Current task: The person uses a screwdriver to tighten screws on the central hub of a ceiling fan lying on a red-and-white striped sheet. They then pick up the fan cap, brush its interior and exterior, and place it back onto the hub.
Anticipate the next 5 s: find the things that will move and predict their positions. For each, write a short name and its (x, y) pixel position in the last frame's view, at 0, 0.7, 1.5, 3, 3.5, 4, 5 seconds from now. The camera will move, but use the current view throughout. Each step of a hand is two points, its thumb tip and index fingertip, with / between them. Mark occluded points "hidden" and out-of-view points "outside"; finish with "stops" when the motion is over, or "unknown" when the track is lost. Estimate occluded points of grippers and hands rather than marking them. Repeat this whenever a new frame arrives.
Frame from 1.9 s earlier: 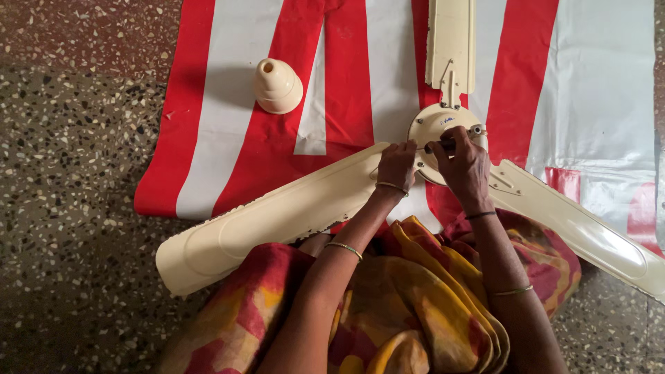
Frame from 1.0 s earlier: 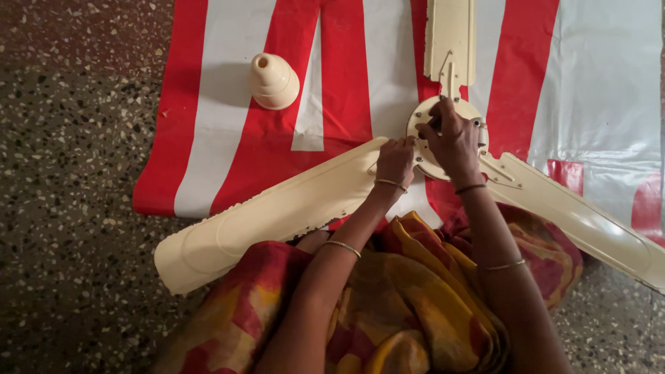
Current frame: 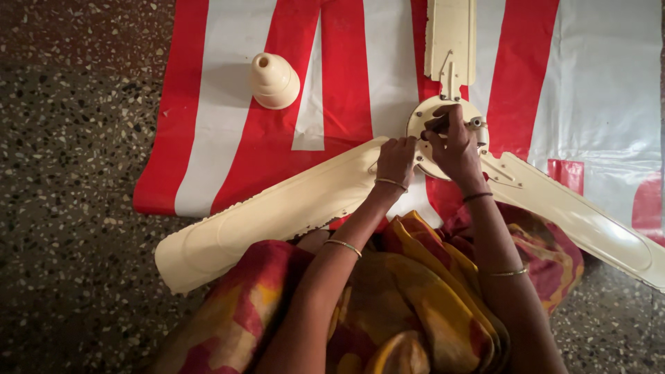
black-handled screwdriver: (434, 125) (453, 152) (448, 151) (447, 149) (447, 152) (444, 152) (509, 168)
right hand: (426, 131)/(440, 112) (443, 150)/(468, 141) (439, 153)/(459, 136) (437, 152)/(455, 134) (437, 154)/(455, 133) (437, 154)/(454, 135) (509, 163)/(535, 153)

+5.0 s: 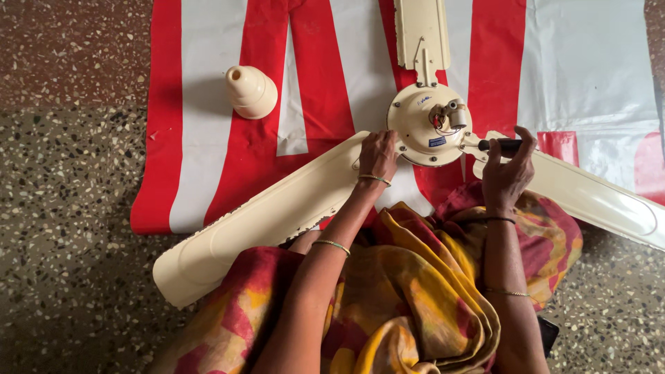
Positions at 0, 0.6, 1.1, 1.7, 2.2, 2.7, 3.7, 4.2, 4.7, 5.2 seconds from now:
black-handled screwdriver: (492, 145) (489, 146) (485, 141) (495, 138) (494, 133) (487, 132) stops
right hand: (492, 141)/(516, 128) (489, 142)/(510, 128) (476, 141)/(498, 132) (495, 134)/(518, 122) (492, 131)/(513, 121) (486, 130)/(500, 116) (488, 134)/(509, 113) (484, 133)/(511, 114) (484, 138)/(505, 118) (483, 137)/(504, 118)

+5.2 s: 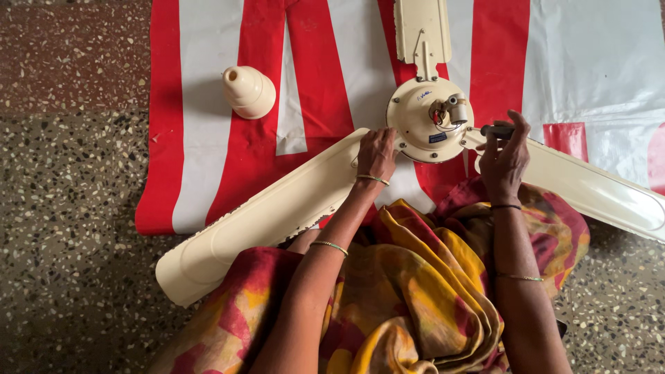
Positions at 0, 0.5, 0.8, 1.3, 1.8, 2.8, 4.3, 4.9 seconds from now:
right hand: (489, 132)/(511, 111) (487, 131)/(513, 114) (490, 135)/(516, 113) (488, 134)/(517, 113) (488, 134)/(516, 115) (491, 141)/(522, 117) (490, 139)/(523, 116) (501, 140)/(533, 116)

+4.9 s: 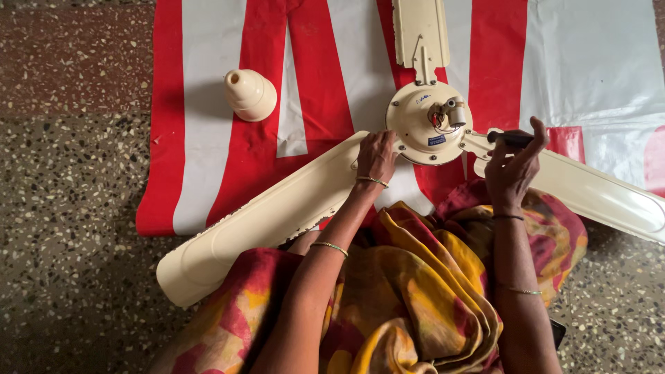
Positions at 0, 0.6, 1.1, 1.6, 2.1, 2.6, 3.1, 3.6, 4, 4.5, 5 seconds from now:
black-handled screwdriver: (500, 138) (491, 143) (489, 142) (489, 143) (487, 142) (488, 146) (487, 146) (485, 145) (480, 143) (423, 144) (418, 138)
right hand: (500, 141)/(532, 117) (491, 146)/(514, 123) (487, 142)/(509, 122) (489, 143)/(511, 125) (484, 143)/(510, 122) (486, 142)/(512, 120) (484, 144)/(510, 123) (480, 145)/(504, 126) (476, 142)/(505, 123) (418, 147)/(433, 124) (415, 143)/(427, 120)

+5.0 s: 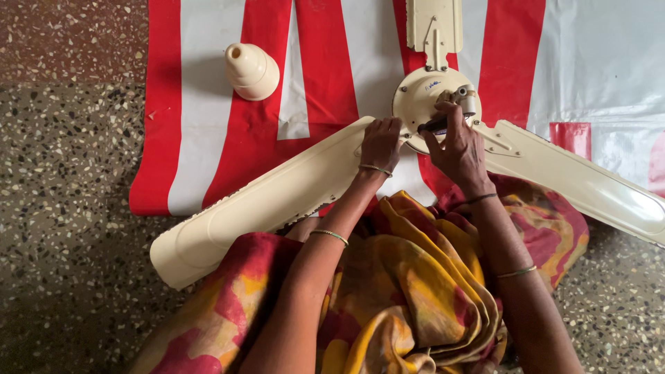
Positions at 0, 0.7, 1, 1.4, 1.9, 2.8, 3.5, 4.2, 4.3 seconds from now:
black-handled screwdriver: (429, 127) (426, 126) (428, 127) (426, 127) (426, 125) (422, 112) (417, 109) (425, 106) (426, 105)
right hand: (425, 132)/(440, 109) (418, 131)/(430, 118) (421, 131)/(435, 117) (423, 130)/(436, 113) (425, 130)/(438, 112) (418, 115)/(435, 92) (414, 111)/(429, 95) (415, 102)/(442, 91) (416, 102)/(443, 93)

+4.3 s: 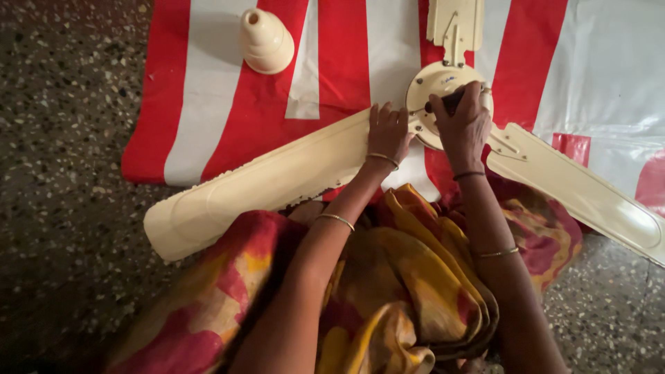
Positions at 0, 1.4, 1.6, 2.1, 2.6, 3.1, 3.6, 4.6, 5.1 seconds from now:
black-handled screwdriver: (442, 103) (441, 119) (439, 121) (442, 124) (441, 125) (452, 133) (466, 141) (449, 125) (439, 117)
left hand: (414, 135)/(404, 108) (414, 135)/(406, 111) (412, 136)/(404, 113) (411, 135)/(403, 114) (410, 135)/(401, 114) (411, 138)/(403, 117) (400, 135)/(417, 126) (404, 135)/(401, 104) (405, 135)/(402, 103)
right hand: (432, 98)/(460, 93) (440, 123)/(449, 107) (438, 122)/(446, 113) (435, 126)/(456, 111) (438, 129)/(454, 108) (451, 131)/(472, 117) (467, 137)/(492, 125) (445, 125)/(466, 108) (435, 119)/(449, 100)

